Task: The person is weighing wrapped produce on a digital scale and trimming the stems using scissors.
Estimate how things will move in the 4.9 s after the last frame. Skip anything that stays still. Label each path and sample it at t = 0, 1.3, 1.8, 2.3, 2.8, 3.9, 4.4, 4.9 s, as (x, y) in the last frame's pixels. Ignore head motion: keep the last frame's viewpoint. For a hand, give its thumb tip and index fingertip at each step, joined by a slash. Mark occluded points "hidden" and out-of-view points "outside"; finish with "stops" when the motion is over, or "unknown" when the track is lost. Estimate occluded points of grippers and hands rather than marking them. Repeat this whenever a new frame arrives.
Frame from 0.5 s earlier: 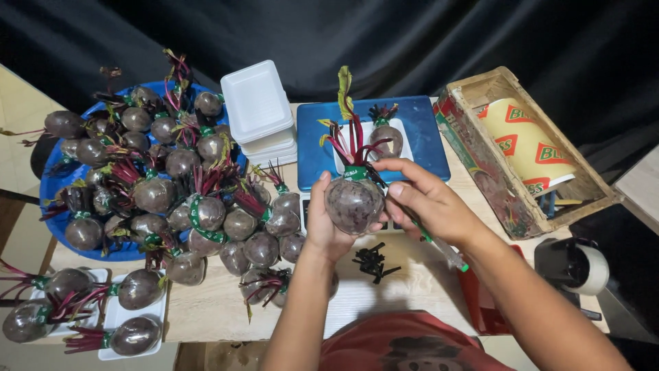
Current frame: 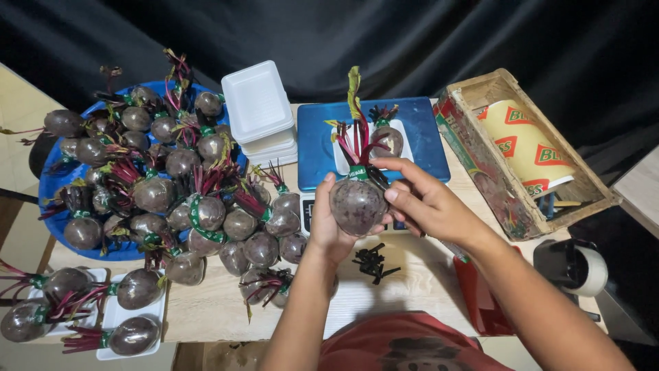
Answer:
plastic-wrapped beet with long red stems and a green leaf: (357, 203) (312, 201) (334, 211) (350, 220) (352, 218) (327, 210) (333, 214) (347, 224)
green and white cutting tool: (445, 244) (446, 276) hidden hidden hidden hidden hidden hidden
left hand: (332, 173)/(371, 188) (286, 179)/(334, 190) (309, 183)/(351, 191) (326, 186)/(360, 196) (331, 183)/(368, 199) (298, 183)/(338, 193) (303, 185)/(348, 200) (323, 186)/(366, 209)
right hand: (391, 193)/(372, 165) (409, 234)/(389, 216) (397, 257)/(385, 247) (377, 215)/(359, 182) (378, 204)/(359, 184) (377, 273)/(375, 260) (392, 228)/(380, 209) (379, 212)/(358, 180)

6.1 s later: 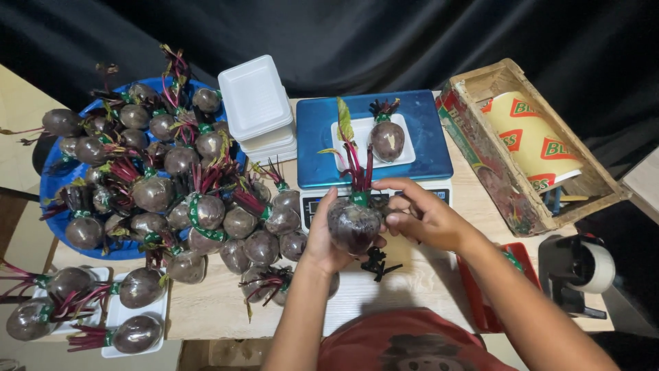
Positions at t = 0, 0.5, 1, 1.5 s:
plastic-wrapped beet with long red stems and a green leaf: (354, 224) (358, 223) (326, 206) (342, 139)
left hand: (334, 185)/(373, 211) (334, 183)/(378, 213) (290, 182)/(335, 191) (360, 144)/(330, 135)
right hand: (390, 217)/(373, 185) (390, 214)/(372, 189) (384, 226)/(375, 205) (376, 288)/(375, 272)

